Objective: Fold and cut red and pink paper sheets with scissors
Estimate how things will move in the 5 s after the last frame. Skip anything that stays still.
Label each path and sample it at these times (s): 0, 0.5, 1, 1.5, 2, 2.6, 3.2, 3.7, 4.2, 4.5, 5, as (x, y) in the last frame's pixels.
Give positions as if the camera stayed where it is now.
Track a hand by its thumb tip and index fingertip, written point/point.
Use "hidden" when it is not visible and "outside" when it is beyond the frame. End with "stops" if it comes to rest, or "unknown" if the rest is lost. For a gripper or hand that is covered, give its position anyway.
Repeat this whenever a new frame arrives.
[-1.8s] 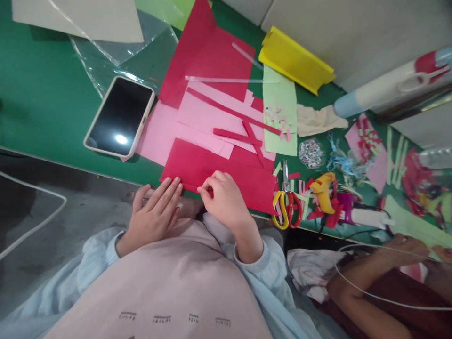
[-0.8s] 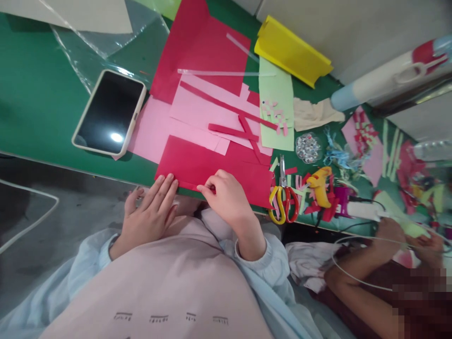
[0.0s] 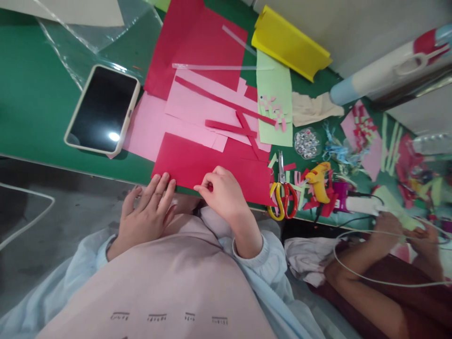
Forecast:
left hand: (174, 205)/(177, 181) (178, 208)/(181, 184) (175, 206)/(183, 184) (182, 207)/(190, 186) (192, 212)/(190, 186) (192, 209)/(194, 186) (196, 213)/(206, 192) (187, 211)/(187, 186) (183, 211)/(186, 188) (181, 209)/(174, 183) (179, 206)/(170, 181)
right hand: (195, 186)/(202, 191) (195, 185)/(202, 189) (194, 185)/(202, 189) (216, 192)/(219, 196) (217, 189)/(220, 194) (218, 188)/(220, 192) (218, 188)/(220, 192) (218, 188)/(220, 192) (182, 183)/(190, 184) stops

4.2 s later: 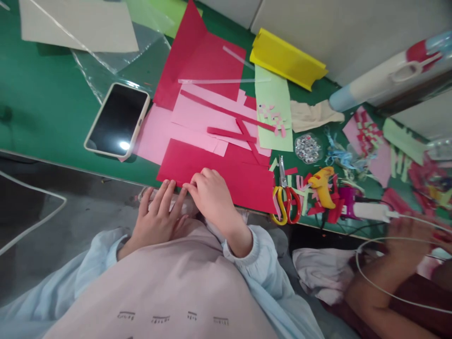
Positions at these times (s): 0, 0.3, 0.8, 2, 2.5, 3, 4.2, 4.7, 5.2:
left hand: (186, 212)/(188, 189) (183, 210)/(177, 184) (181, 208)/(174, 182) (192, 210)/(202, 189) (202, 212)/(212, 191) (207, 217)/(219, 197) (213, 218)/(231, 200) (220, 219)/(239, 204) (223, 217)/(246, 204)
right hand: (185, 184)/(192, 186) (186, 183)/(193, 184) (186, 182)/(193, 184) (214, 190)/(220, 193) (213, 190)/(220, 193) (231, 197)/(234, 201) (233, 195)/(236, 198) (248, 200)/(251, 206) (247, 200)/(250, 203)

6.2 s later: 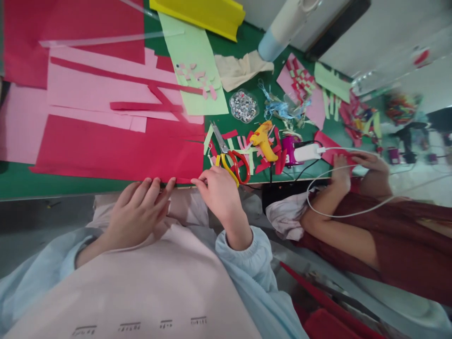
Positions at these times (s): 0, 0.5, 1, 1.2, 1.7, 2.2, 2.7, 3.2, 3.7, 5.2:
red paper sheet with folded edge: (123, 153) (122, 152) (123, 152) (122, 152) (122, 153) (129, 155) (134, 157) (132, 156) (131, 155) (125, 152)
left hand: (167, 203)/(178, 182) (168, 202)/(177, 183) (170, 201)/(187, 183) (171, 201)/(186, 183) (167, 200)/(185, 183) (161, 204)/(161, 178) (109, 203)/(96, 173) (78, 203)/(58, 170) (96, 205)/(81, 174) (157, 202)/(160, 178)
right hand: (192, 178)/(199, 183) (192, 180)/(199, 183) (199, 185)/(203, 176) (197, 199)/(191, 180) (197, 206)/(195, 182) (196, 207)/(192, 182) (197, 207)/(194, 184) (195, 207)/(195, 184) (195, 206)/(193, 183) (190, 198)/(182, 180)

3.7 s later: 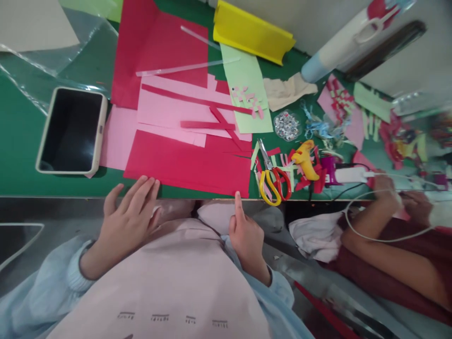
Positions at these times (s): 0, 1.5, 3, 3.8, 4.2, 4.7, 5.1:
left hand: (160, 207)/(160, 181) (208, 210)/(221, 190) (161, 209)/(169, 185) (154, 210)/(164, 186) (132, 207)/(147, 185) (121, 201)/(135, 180) (137, 199)/(143, 176)
right hand: (239, 216)/(237, 194) (238, 210)/(232, 192) (236, 213)/(225, 192) (181, 199)/(171, 184) (183, 198)/(171, 183) (185, 199)/(171, 184) (204, 202)/(189, 186)

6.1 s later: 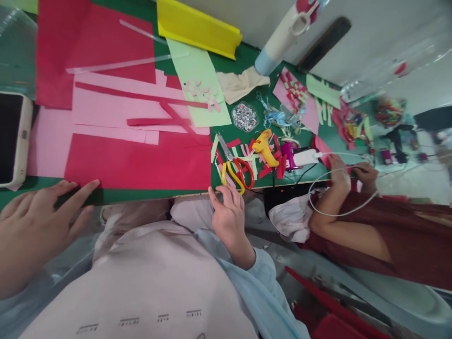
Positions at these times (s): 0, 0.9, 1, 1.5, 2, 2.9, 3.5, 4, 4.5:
red paper sheet with folded edge: (143, 164) (129, 165) (124, 162) (133, 131) (138, 140) (138, 156) (127, 167) stops
scissors with yellow and red handles: (231, 162) (231, 162) (231, 162) (231, 162) (229, 164) (215, 197) (201, 252) (187, 251) (184, 251)
left hand: (86, 208)/(91, 179) (121, 197)/(133, 193) (112, 195)/(125, 189) (143, 177)/(152, 163) (158, 182)/(149, 190) (155, 203)/(151, 216) (152, 215)/(152, 226) (155, 218)/(156, 231) (157, 221)/(156, 234)
right hand: (220, 200)/(208, 189) (193, 200)/(190, 201) (196, 203)/(188, 202) (169, 184)/(169, 172) (231, 175)/(240, 166) (216, 220)/(216, 192) (207, 267)/(194, 250) (190, 264)/(183, 257) (185, 261)/(183, 259)

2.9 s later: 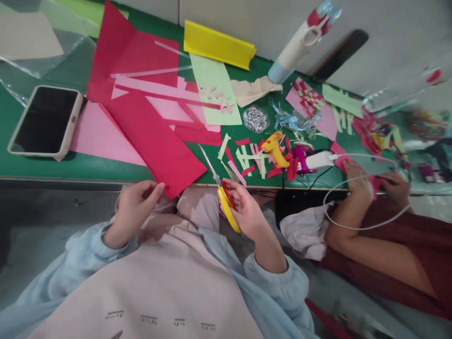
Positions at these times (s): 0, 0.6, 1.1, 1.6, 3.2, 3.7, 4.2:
red paper sheet with folded edge: (155, 141) (145, 149) (146, 151) (146, 152) (140, 147) (143, 150) (147, 153)
scissors with yellow and red handles: (220, 186) (202, 239) (189, 236) (186, 235) hidden (183, 231) hidden
left hand: (165, 184)/(160, 198) (160, 197)/(159, 209) (163, 200)/(162, 213) (165, 202)/(162, 216) (162, 204)/(162, 217) stops
right hand: (219, 207)/(222, 182) (206, 252)/(196, 239) (190, 247)/(185, 243) (185, 243)/(184, 245) unknown

